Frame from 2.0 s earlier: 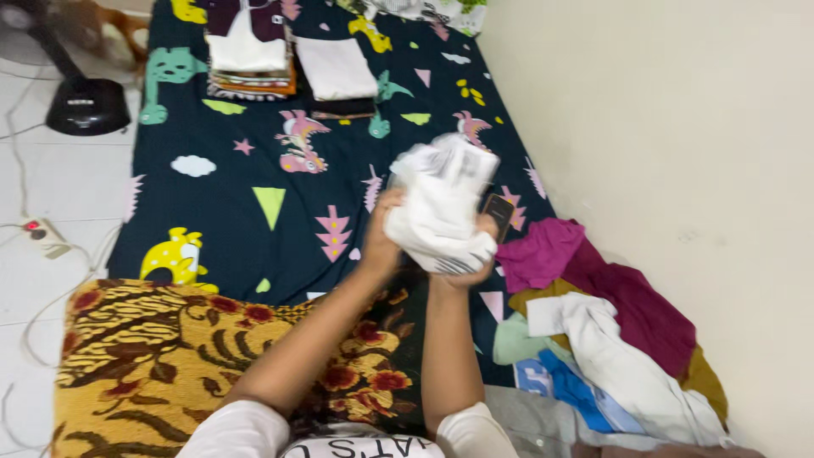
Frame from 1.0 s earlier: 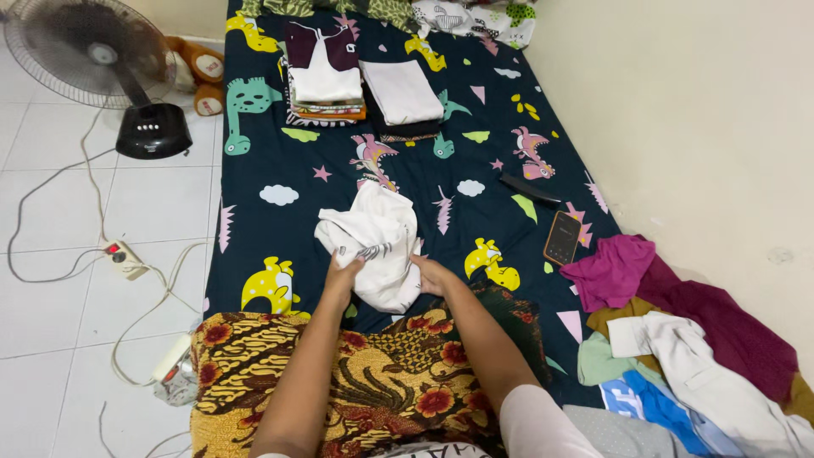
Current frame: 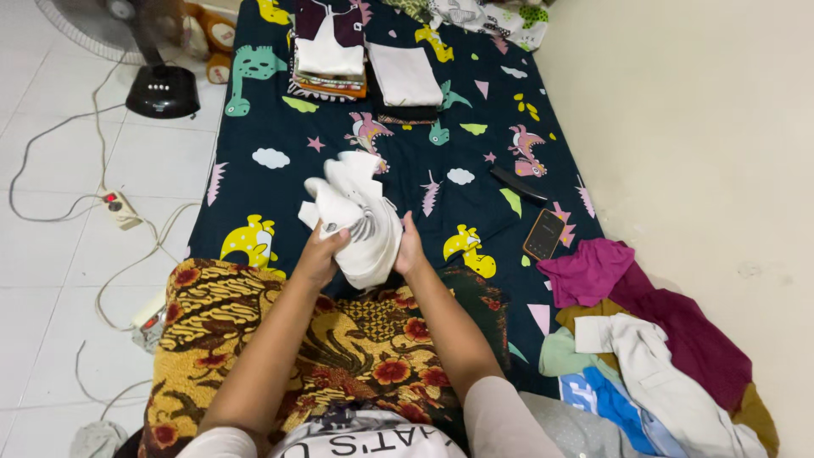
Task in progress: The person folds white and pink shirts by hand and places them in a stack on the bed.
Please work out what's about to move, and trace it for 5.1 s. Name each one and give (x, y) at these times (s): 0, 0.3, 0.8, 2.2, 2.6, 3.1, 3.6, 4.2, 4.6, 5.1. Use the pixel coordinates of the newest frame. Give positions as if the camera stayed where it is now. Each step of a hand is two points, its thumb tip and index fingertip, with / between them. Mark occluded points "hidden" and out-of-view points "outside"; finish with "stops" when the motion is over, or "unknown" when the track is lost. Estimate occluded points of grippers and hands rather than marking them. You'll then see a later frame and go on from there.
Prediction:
white T-shirt with palm tree print: (355, 221) (365, 236) (425, 218) (354, 208) (349, 201) (361, 206) (368, 212) (373, 210) (369, 214) (365, 211)
left hand: (347, 231)/(345, 206) (394, 245)/(392, 221) (332, 209)/(315, 197) (278, 235)/(256, 233) (300, 242)/(289, 213) (323, 250)/(332, 245) (339, 252)/(350, 250) (326, 253)/(328, 250) (321, 251)/(322, 249) (346, 248)/(349, 254)
right hand: (409, 212)/(371, 214) (405, 216)/(383, 210) (512, 219)/(505, 200) (300, 262)/(289, 246) (387, 237)/(377, 218) (381, 247)/(367, 219) (416, 225)/(414, 221) (439, 221)/(435, 224) (472, 235)/(489, 228) (467, 225)/(472, 221)

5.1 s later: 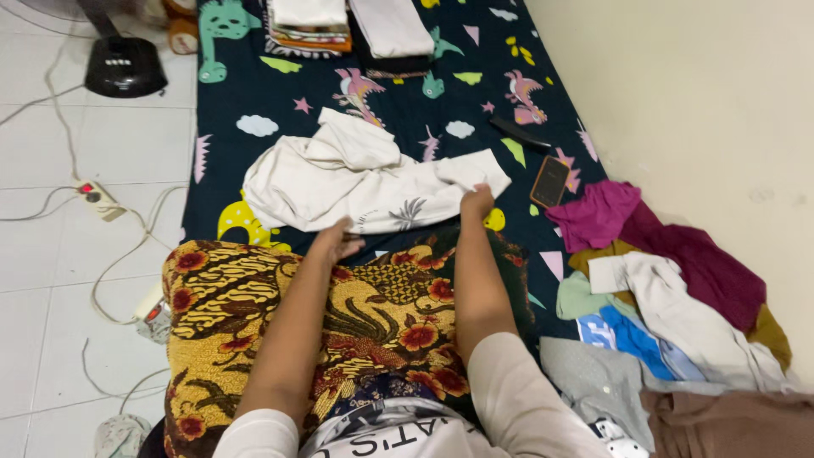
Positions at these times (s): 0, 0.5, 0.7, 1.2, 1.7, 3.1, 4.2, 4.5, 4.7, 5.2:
white T-shirt with palm tree print: (366, 181) (368, 180) (371, 182) (371, 165) (408, 38) (342, 181) (338, 175) (336, 168) stops
left hand: (350, 220)/(353, 226) (298, 203)/(308, 190) (261, 191)/(275, 179) (234, 115)/(241, 104) outside (230, 214)/(185, 183) (236, 110)/(219, 111) (251, 101)/(210, 85) (265, 141)/(239, 107) (267, 174)/(242, 160)
right hand: (472, 187)/(477, 183) (508, 187)/(503, 175) (513, 193)/(499, 177) (570, 145)/(567, 139) (619, 83)/(610, 63) (477, 207)/(493, 192) (462, 122)/(471, 125) (454, 134)/(468, 123) (467, 145)/(475, 148) (477, 183)/(488, 174)

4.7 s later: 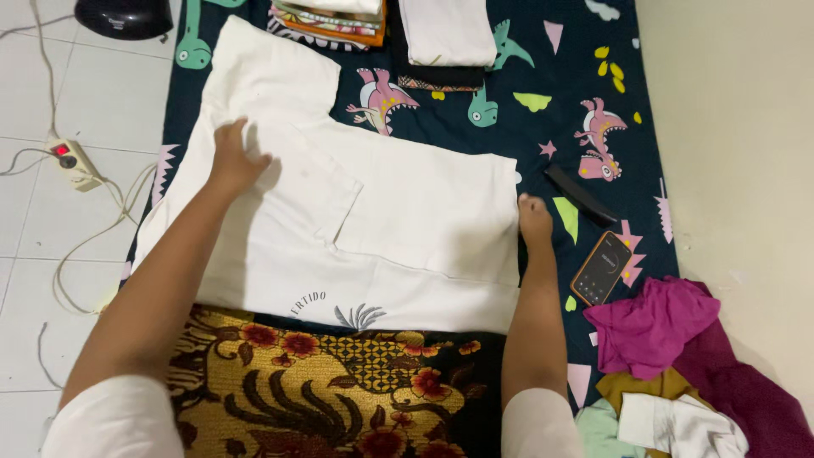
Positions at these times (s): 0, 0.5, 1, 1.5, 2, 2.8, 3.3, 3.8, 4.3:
left hand: (270, 158)/(241, 114) (265, 207)/(238, 181) (227, 204)/(235, 199) (217, 217)/(227, 205) (202, 193)/(205, 177) (223, 196)/(224, 198) (203, 194)/(206, 180) (194, 179)/(191, 170) (215, 217)/(177, 204)
right hand: (524, 192)/(534, 194) (524, 244)/(542, 235) (494, 284)/(498, 277) (484, 274)/(481, 249) (442, 288)/(450, 266) (518, 281)/(537, 267) (463, 288)/(473, 269) (515, 236)/(526, 232) (508, 255)/(512, 254)

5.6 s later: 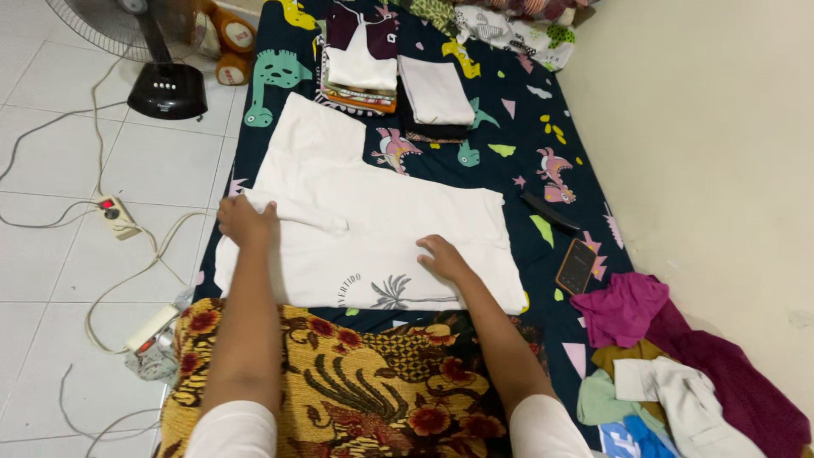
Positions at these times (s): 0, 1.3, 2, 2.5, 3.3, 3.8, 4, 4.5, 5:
left hand: (273, 205)/(243, 199) (282, 195)/(286, 176) (283, 241)/(257, 230) (271, 240)/(256, 232) (263, 233)/(260, 222) (272, 219)/(253, 196) (278, 226)/(257, 199) (317, 256)/(311, 225) (304, 242)/(312, 224)
right hand: (419, 259)/(419, 245) (325, 206)/(325, 199) (338, 276)/(326, 267) (446, 253)/(440, 250) (500, 249)/(503, 245) (503, 254)/(510, 254) (505, 256)/(521, 251) (505, 268)/(522, 263) (480, 245)/(482, 227)

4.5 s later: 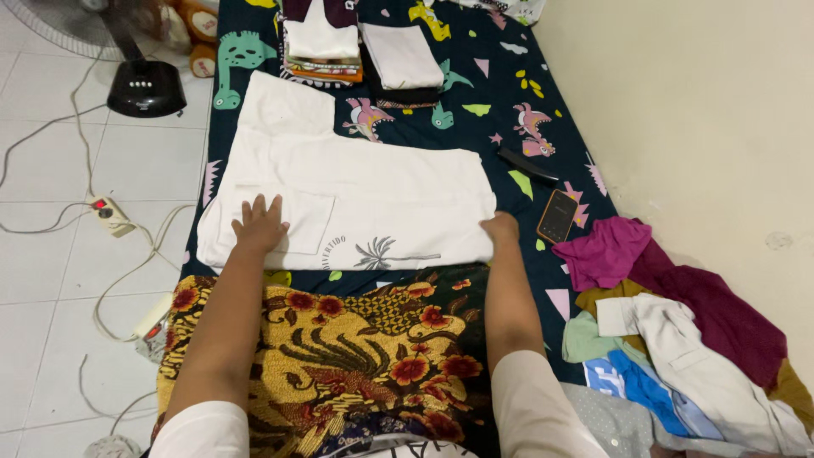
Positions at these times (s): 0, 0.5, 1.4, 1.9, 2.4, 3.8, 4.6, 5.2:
white T-shirt with palm tree print: (346, 197) (350, 195) (333, 203) (346, 228) (346, 225) (348, 225) (354, 220) (354, 219)
left hand: (287, 225)/(278, 197) (272, 213)/(278, 195) (231, 128)/(232, 128) (228, 237)/(216, 218) (219, 225)/(194, 211) (242, 189)/(244, 186) (261, 216)/(218, 192) (249, 211)/(233, 203)
right hand: (476, 223)/(495, 217) (450, 202)/(450, 185) (461, 170)/(463, 163) (477, 238)/(473, 231) (492, 219)/(482, 218) (493, 210)/(501, 213) (386, 213)/(379, 196) (324, 213)/(331, 218)

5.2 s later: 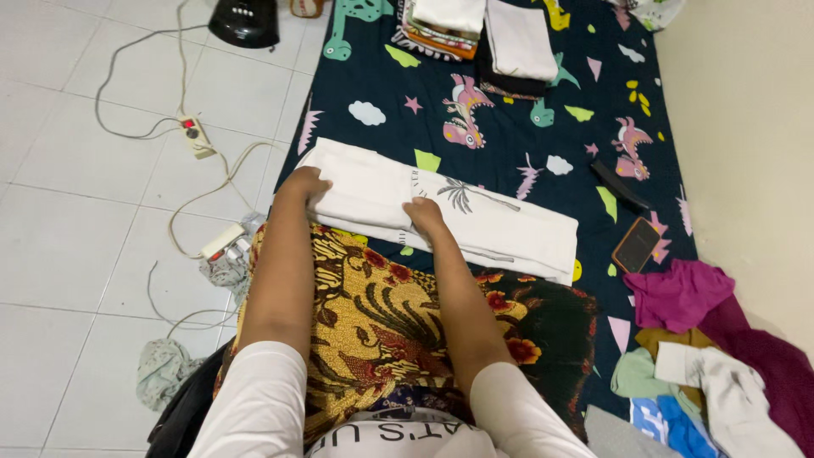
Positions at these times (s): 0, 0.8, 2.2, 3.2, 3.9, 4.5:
white T-shirt with palm tree print: (430, 212) (414, 212) (410, 211) (385, 197) stops
left hand: (333, 180)/(318, 168) (354, 191)/(362, 164) (483, 244)/(487, 217) (464, 285)/(465, 270) (441, 194)/(431, 195) (441, 223)/(432, 213)
right hand: (405, 200)/(408, 205) (551, 240)/(582, 250) (533, 246)/(538, 235) (470, 203)/(461, 193) (478, 193)/(481, 178) (470, 201)/(484, 180)

